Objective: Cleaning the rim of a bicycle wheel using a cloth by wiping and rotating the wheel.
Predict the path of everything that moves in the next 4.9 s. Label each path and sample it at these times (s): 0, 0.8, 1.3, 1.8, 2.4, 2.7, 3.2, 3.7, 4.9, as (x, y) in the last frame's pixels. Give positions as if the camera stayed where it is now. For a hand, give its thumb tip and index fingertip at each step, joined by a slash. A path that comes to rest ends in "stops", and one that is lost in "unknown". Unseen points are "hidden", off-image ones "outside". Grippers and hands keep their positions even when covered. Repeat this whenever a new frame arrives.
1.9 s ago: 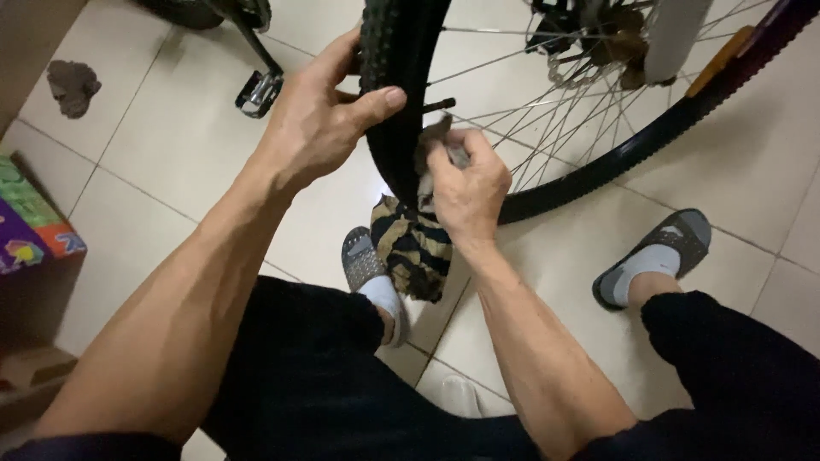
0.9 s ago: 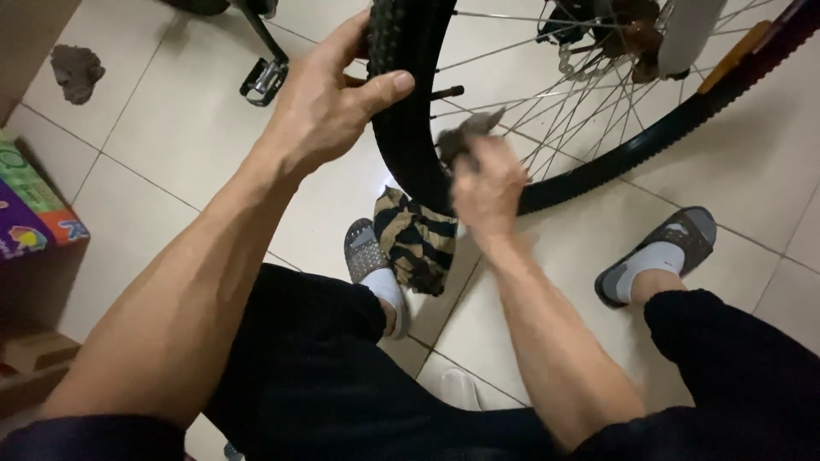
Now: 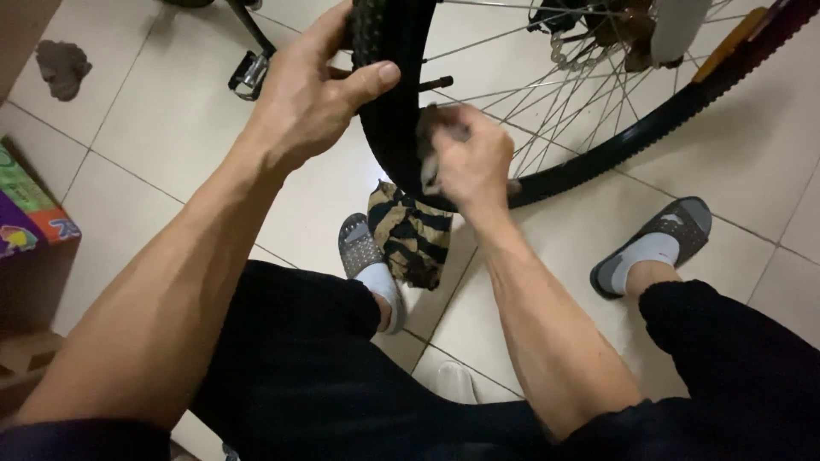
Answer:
small grey cleaning cloth: (436, 143) (449, 167) (451, 179) (453, 181) (442, 179) (455, 173) (458, 185) (483, 204) (503, 188)
right hand: (439, 133)/(433, 114) (458, 186)/(457, 167) (459, 177)/(462, 164) (461, 170)/(464, 162) (453, 176)/(443, 161) (462, 188)/(449, 171) (461, 190)/(461, 174) (490, 202)/(489, 189) (503, 195)/(505, 182)

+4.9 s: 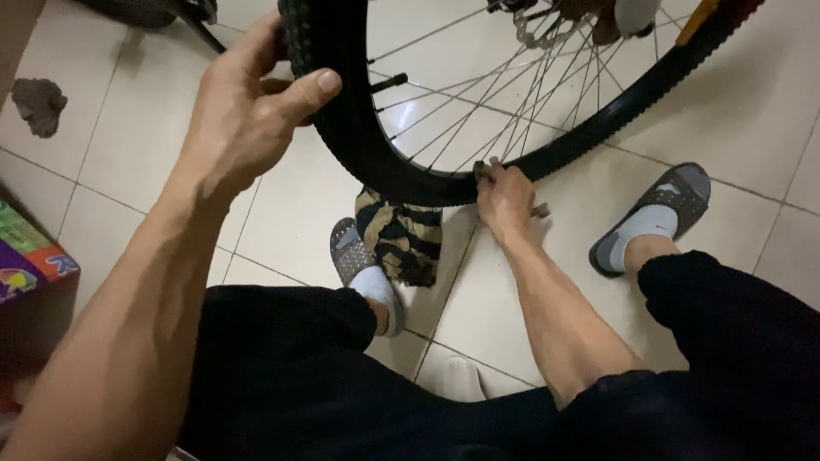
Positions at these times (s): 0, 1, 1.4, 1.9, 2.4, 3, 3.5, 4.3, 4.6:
small grey cleaning cloth: (486, 174) (505, 179) (511, 159) (507, 164) (544, 147) (530, 156) (544, 156) (553, 148) (579, 129)
left hand: (328, 81)/(314, 13) (334, 77)/(327, 16) (337, 72)/(331, 22) (341, 74)/(336, 29) (340, 73)/(338, 27) (341, 80)/(338, 38) (344, 80)/(340, 35) (331, 86)/(332, 40) (333, 90)/(333, 35)
right hand: (486, 181)/(487, 167) (511, 187)/(512, 176) (518, 162)/(516, 156) (501, 170)/(495, 162) (537, 160)/(537, 148) (537, 163)/(529, 151) (552, 162)/(553, 150) (563, 151)/(560, 142) (588, 135)/(585, 124)

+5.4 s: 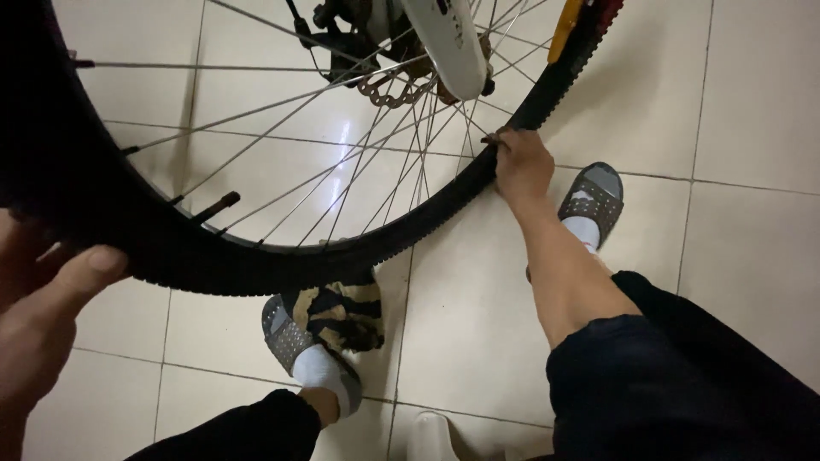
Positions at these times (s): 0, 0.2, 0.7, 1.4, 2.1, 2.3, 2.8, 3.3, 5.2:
small grey cleaning cloth: (496, 141) (518, 121) (499, 144) (492, 162) (541, 112) (526, 114) (539, 115) (565, 69) (556, 99)
left hand: (118, 254)/(103, 193) (118, 257)/(97, 182) (119, 248)/(115, 201) (125, 250)/(106, 187) (114, 256)/(110, 208) (113, 260)/(120, 220) (113, 263)/(122, 226) (105, 276)/(122, 235) unknown
right hand: (506, 145)/(497, 136) (531, 120)/(524, 115) (506, 151)/(499, 136) (500, 160)/(489, 152) (554, 109)/(549, 95) (530, 126)/(520, 111) (555, 116)/(539, 102) (575, 72)/(569, 65) (587, 69)/(583, 57)

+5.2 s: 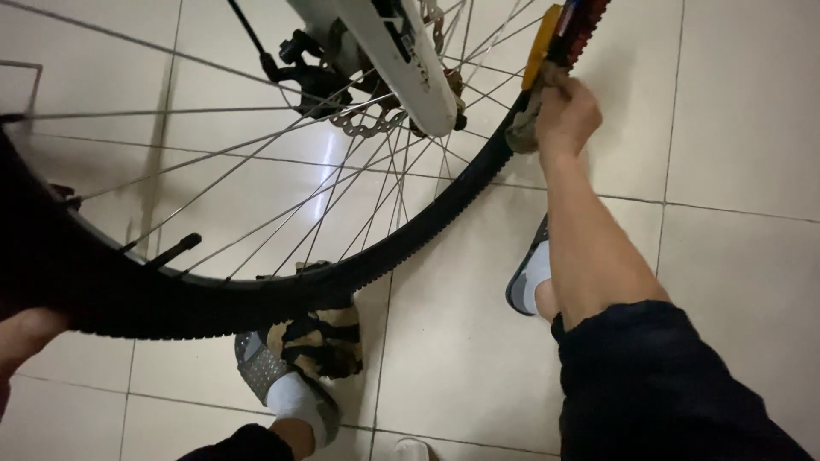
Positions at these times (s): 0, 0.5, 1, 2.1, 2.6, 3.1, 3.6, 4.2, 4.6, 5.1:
small grey cleaning cloth: (528, 120) (525, 126) (504, 130) (454, 186) (461, 166) (432, 204) (401, 231) (324, 277) (188, 295) (234, 302)
right hand: (557, 93)/(553, 81) (550, 100)/(545, 88) (518, 109)/(519, 103) (467, 192)/(465, 180) (472, 177)/(471, 165) (431, 215)/(432, 214) (401, 233)/(403, 230) (322, 272)/(329, 265) (183, 303)/(185, 247) (242, 308)/(235, 285)

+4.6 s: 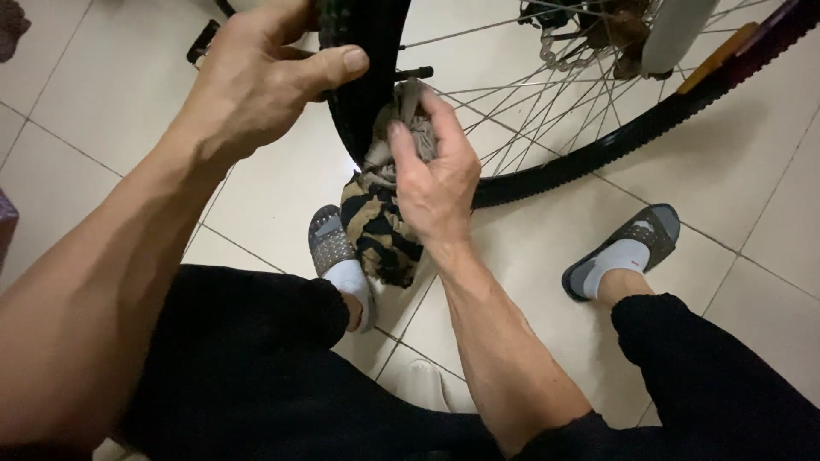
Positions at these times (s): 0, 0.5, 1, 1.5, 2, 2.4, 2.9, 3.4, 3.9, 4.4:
small grey cleaning cloth: (400, 128) (406, 161) (400, 159) (393, 153) (392, 169) (382, 128) (388, 155) (412, 193) (415, 190) (501, 197)
left hand: (358, 63)/(360, 22) (359, 58)/(360, 32) (339, 34)/(360, 27) (335, 43)/outside (332, 41)/outside (338, 44)/outside (331, 37)/outside (324, 36)/outside (367, 78)/outside (367, 94)/outside
right hand: (397, 132)/(418, 85) (409, 169)/(415, 145) (405, 164)/(403, 136) (404, 155)/(404, 136) (407, 183)/(402, 165) (390, 134)/(390, 124) (405, 158)/(396, 131) (426, 203)/(420, 180) (431, 198)/(426, 180) (509, 203)/(516, 184)

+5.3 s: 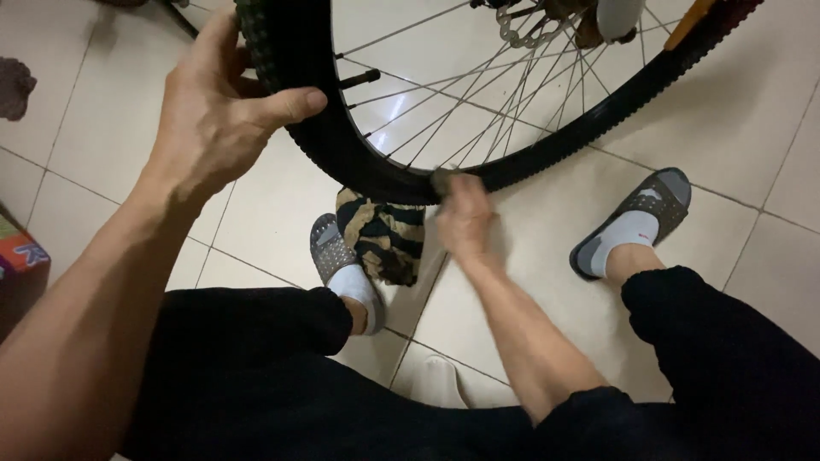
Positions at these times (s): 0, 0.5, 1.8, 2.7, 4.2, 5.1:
small grey cleaning cloth: (443, 187) (429, 189) (433, 190) (422, 198) (532, 165) (465, 178)
right hand: (456, 200)/(447, 180) (444, 200)/(433, 181) (448, 204)/(433, 184) (426, 204)/(428, 179) (520, 183)/(541, 162) (457, 198)/(464, 180)

